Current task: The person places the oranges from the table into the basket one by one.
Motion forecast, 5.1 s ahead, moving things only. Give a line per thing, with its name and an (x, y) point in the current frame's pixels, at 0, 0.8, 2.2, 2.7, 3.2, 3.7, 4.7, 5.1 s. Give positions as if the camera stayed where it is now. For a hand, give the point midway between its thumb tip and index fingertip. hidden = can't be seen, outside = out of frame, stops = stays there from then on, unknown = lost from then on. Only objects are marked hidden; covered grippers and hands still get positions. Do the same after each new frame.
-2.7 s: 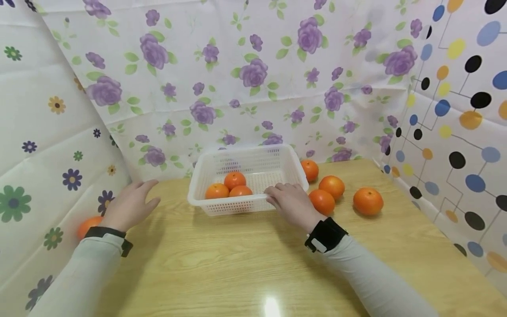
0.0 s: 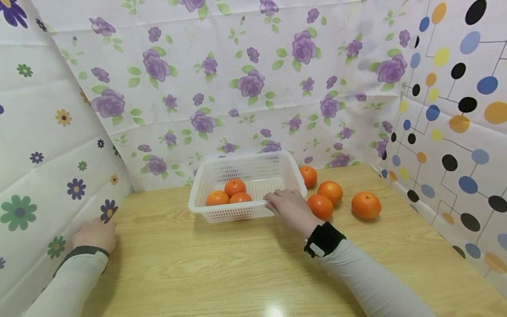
orange: hidden (122, 225) (161, 196) (165, 193) (173, 186) (188, 180) (219, 172) (220, 173)
left hand: (111, 230) (130, 219) (167, 194) (172, 191) (179, 184) (194, 176) (224, 171) (226, 173)

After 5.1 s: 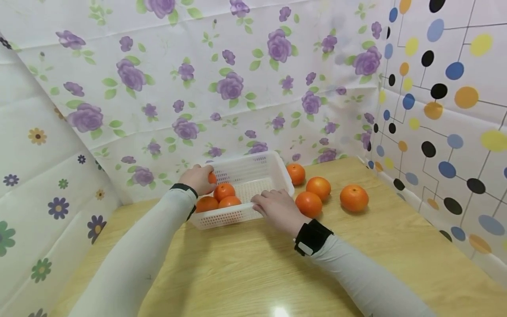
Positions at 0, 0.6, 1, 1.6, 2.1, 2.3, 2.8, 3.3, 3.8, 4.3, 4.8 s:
orange: (208, 178) (213, 188) (218, 185) (214, 190) stops
left hand: (213, 177) (211, 182) (210, 184) (208, 185) (206, 193) (206, 199) (206, 211) (203, 215) stops
right hand: (250, 205) (250, 205) (250, 205) (249, 204) (249, 204) (249, 204) (249, 204) (249, 204) (247, 200) (270, 190) (287, 195)

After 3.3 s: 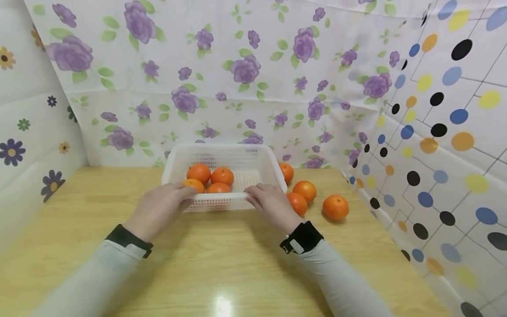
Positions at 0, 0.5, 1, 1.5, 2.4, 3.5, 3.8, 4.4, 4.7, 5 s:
orange: (295, 204) (295, 204) (295, 204) (295, 204) (292, 205) (291, 205) (297, 198) (302, 175) (280, 170) (258, 173)
left hand: (195, 199) (194, 199) (192, 200) (192, 199) (192, 199) (189, 198) (184, 199) stops
right hand: (242, 195) (243, 191) (267, 185) (281, 193) (280, 203) (279, 205) (285, 199) (289, 173) (268, 168) (247, 171)

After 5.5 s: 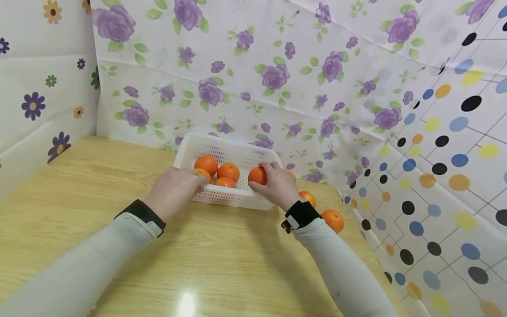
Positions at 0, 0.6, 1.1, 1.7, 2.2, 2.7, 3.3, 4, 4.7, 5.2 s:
orange: (259, 178) (250, 183) (247, 186) (244, 188) (243, 190) (245, 190) (250, 184) stops
right hand: (252, 175) (243, 177) (240, 180) (238, 180) (239, 182) (241, 182) (251, 177) (281, 167) (285, 177) (280, 177)

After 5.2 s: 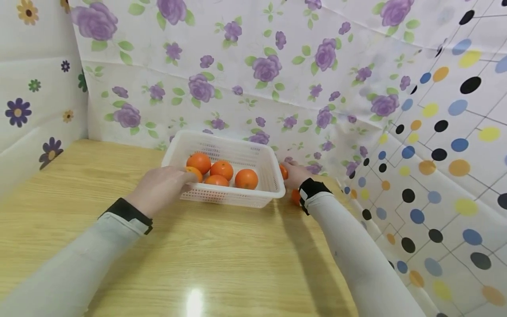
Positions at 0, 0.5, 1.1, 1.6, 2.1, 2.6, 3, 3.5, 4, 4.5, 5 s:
orange: (284, 172) (283, 172) (283, 172) (283, 173) (282, 172) (283, 173) (285, 172) (290, 167) (296, 164) (290, 162) (272, 167)
right hand: (277, 172) (277, 171) (276, 171) (274, 171) (276, 173) (277, 174) (277, 173) (283, 167) (290, 163) (282, 160) (264, 165)

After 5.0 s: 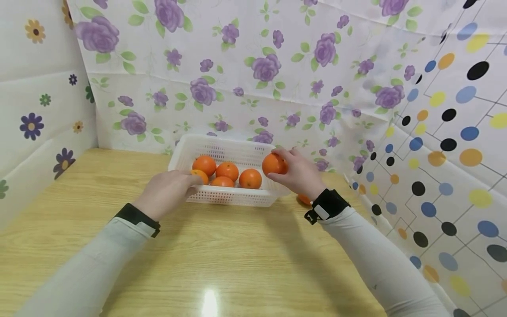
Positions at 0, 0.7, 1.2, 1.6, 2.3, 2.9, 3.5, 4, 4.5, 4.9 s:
orange: (274, 166) (260, 174) (254, 177) (251, 178) (247, 181) (245, 185) stops
right hand: (267, 164) (253, 172) (247, 173) (245, 175) (241, 180) (239, 181) (241, 180) (252, 168) (272, 160) (287, 164)

